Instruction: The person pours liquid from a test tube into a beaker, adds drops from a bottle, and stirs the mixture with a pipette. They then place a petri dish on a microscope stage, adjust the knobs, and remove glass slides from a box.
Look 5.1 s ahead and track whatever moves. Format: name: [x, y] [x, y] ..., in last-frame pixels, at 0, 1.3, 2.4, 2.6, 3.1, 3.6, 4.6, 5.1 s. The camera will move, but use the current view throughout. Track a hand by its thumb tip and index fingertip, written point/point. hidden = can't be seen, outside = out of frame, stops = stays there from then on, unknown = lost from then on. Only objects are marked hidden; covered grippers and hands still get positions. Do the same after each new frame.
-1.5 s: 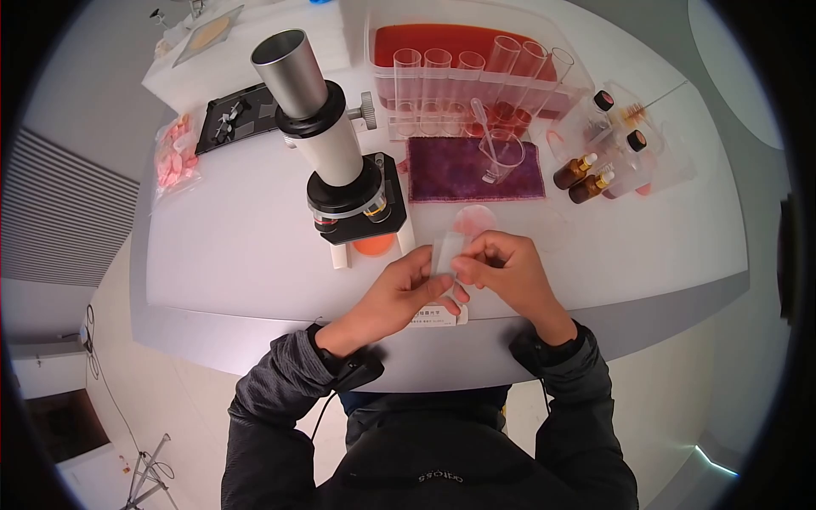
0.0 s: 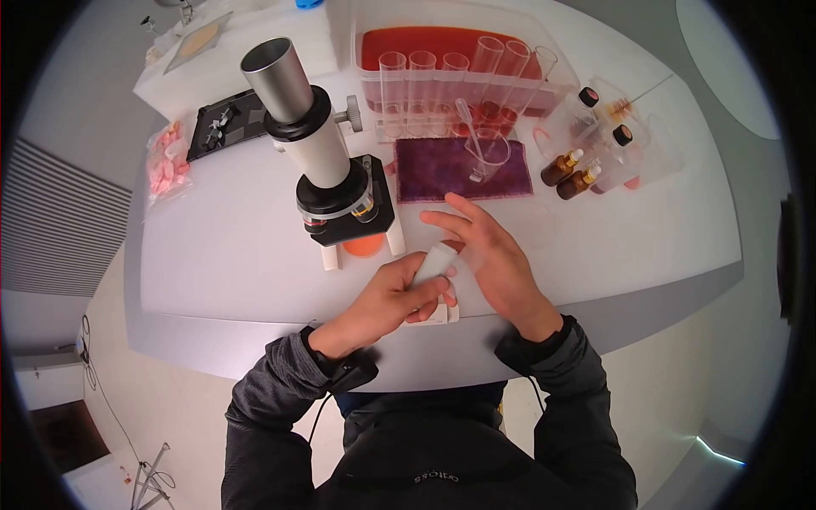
stack of glass slides: [435, 264] [429, 260] [474, 219] [477, 218] [451, 249] [443, 253] stops
left hand: [444, 282]/[452, 278] [427, 276]/[434, 234] [415, 267]/[421, 248] [414, 274]/[423, 246] [421, 268]/[419, 244] [431, 265]/[440, 267] [433, 266]/[436, 272] [425, 258]/[435, 276]
right hand: [479, 224]/[448, 200] [456, 253]/[456, 271] [489, 214]/[486, 226] [487, 215]/[486, 226] [455, 252]/[454, 253] [456, 248]/[449, 250] [470, 232]/[466, 225] [474, 229]/[471, 222]

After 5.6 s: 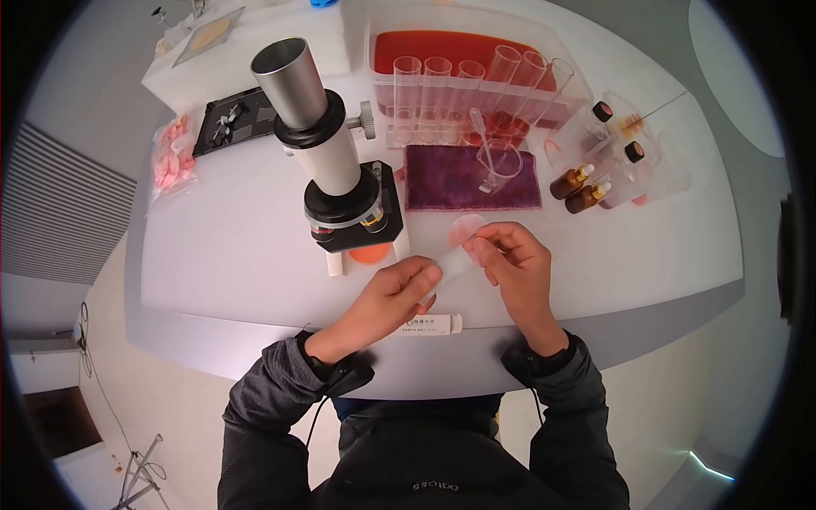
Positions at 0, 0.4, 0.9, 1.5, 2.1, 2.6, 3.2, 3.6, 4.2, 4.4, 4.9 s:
stack of glass slides: [453, 264] [441, 281] [445, 270] [448, 260] [446, 259] [442, 261] [440, 268] [441, 263] stops
left hand: [434, 267]/[436, 290] [437, 283]/[437, 297] [441, 292]/[442, 264] [435, 283]/[435, 244] [429, 271]/[436, 248] [424, 268]/[432, 248] [429, 277]/[433, 257] [431, 275]/[435, 252] [427, 273]/[431, 248] [427, 274]/[431, 248] [437, 295]/[436, 250]
right hand: [476, 246]/[475, 236] [445, 291]/[442, 260] [454, 286]/[454, 256] [456, 273]/[456, 244] [453, 278]/[454, 246] [466, 253]/[466, 232] [457, 274]/[477, 253] [460, 265]/[472, 261] [460, 262]/[471, 245] [456, 266]/[458, 248] [451, 272]/[450, 260]

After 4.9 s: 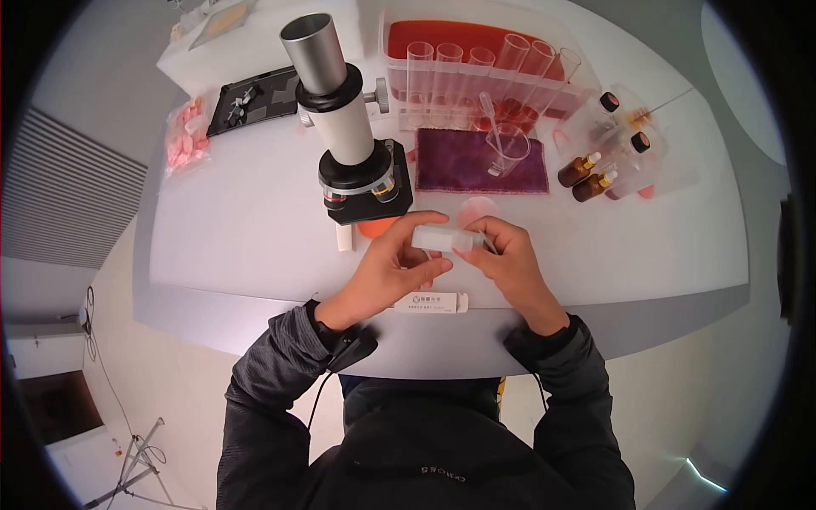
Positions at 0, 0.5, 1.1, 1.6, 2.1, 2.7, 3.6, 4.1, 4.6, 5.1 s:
stack of glass slides: [444, 238] [439, 254] [443, 247] [430, 243] [440, 250] [443, 252] [450, 246] stops
left hand: [444, 270]/[444, 227] [449, 277]/[455, 240] [437, 259]/[444, 238] [430, 248]/[436, 232] [431, 260]/[443, 237] [439, 255]/[446, 234] [435, 256]/[450, 226] [431, 251]/[446, 230] stops
right hand: [458, 249]/[458, 238] [453, 256]/[453, 254] [458, 253]/[458, 249] [472, 239]/[480, 211] [448, 267]/[449, 234] [450, 268]/[446, 233] [453, 266]/[453, 231] [457, 253]/[453, 232] [452, 262]/[456, 227] [451, 260]/[460, 230]

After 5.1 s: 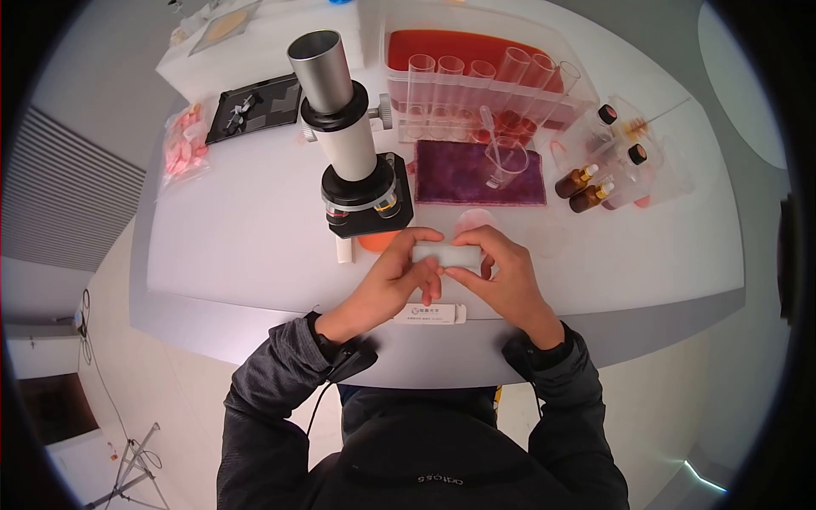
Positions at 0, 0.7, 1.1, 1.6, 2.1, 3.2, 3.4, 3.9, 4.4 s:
stack of glass slides: [446, 256] [454, 249] [456, 251] [454, 252] [455, 265] [452, 276] stops
left hand: [434, 260]/[442, 241] [411, 244]/[440, 232] [415, 247]/[440, 236] [425, 254]/[441, 235] [429, 270]/[437, 258] [431, 280]/[437, 267] stops
right hand: [450, 272]/[459, 243] [459, 266]/[466, 240] [460, 266]/[465, 240] [459, 267]/[463, 239] [471, 274]/[474, 261] [470, 284]/[478, 273] stops

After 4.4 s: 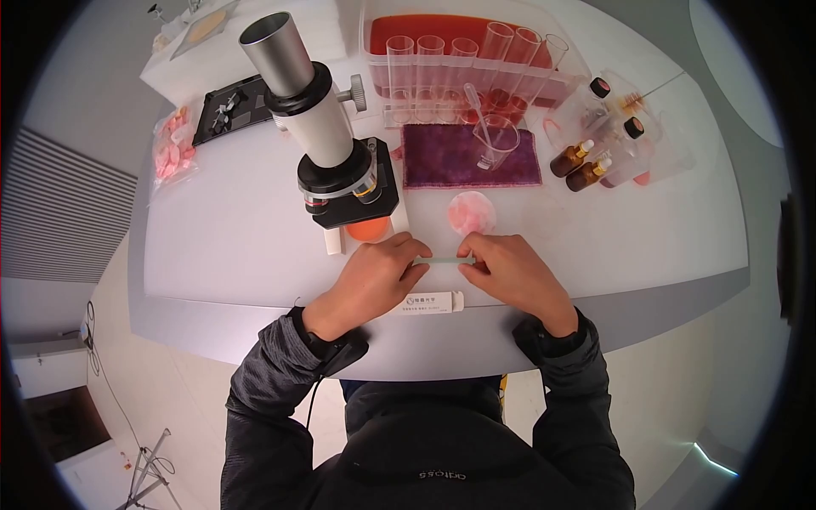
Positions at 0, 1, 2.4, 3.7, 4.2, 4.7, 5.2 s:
left hand: [422, 269]/[424, 256] [426, 264]/[420, 253] [441, 293]/[452, 253] stops
right hand: [465, 267]/[469, 255] [464, 241]/[445, 232] [450, 284]/[462, 270] [449, 286]/[444, 257] [449, 287]/[446, 262] [448, 288]/[454, 270] [447, 285]/[449, 262]

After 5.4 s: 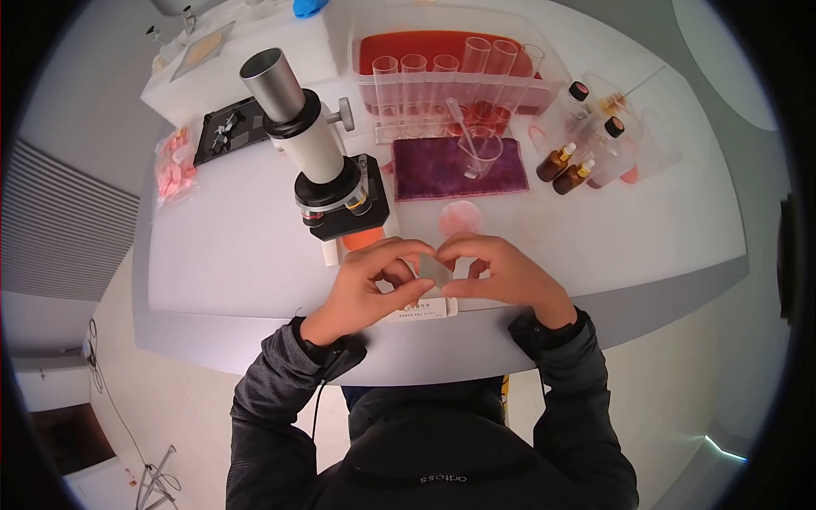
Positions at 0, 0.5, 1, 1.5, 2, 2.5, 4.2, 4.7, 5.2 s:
stack of glass slides: [433, 269] [445, 254] [451, 262] [446, 284] [432, 257] [430, 260] stops
left hand: [425, 290]/[428, 255] [423, 271]/[426, 239] [420, 268]/[424, 252] [430, 293]/[423, 290] [423, 267]/[423, 269] [427, 269]/[427, 270] [428, 273]/[427, 263] stops
right hand: [442, 284]/[439, 266] [465, 267]/[468, 255] [469, 267]/[471, 260] [459, 284]/[457, 277] [436, 288]/[436, 210] [432, 291]/[427, 218] [443, 249]/[432, 232] [437, 263]/[429, 233] [436, 263]/[428, 234]

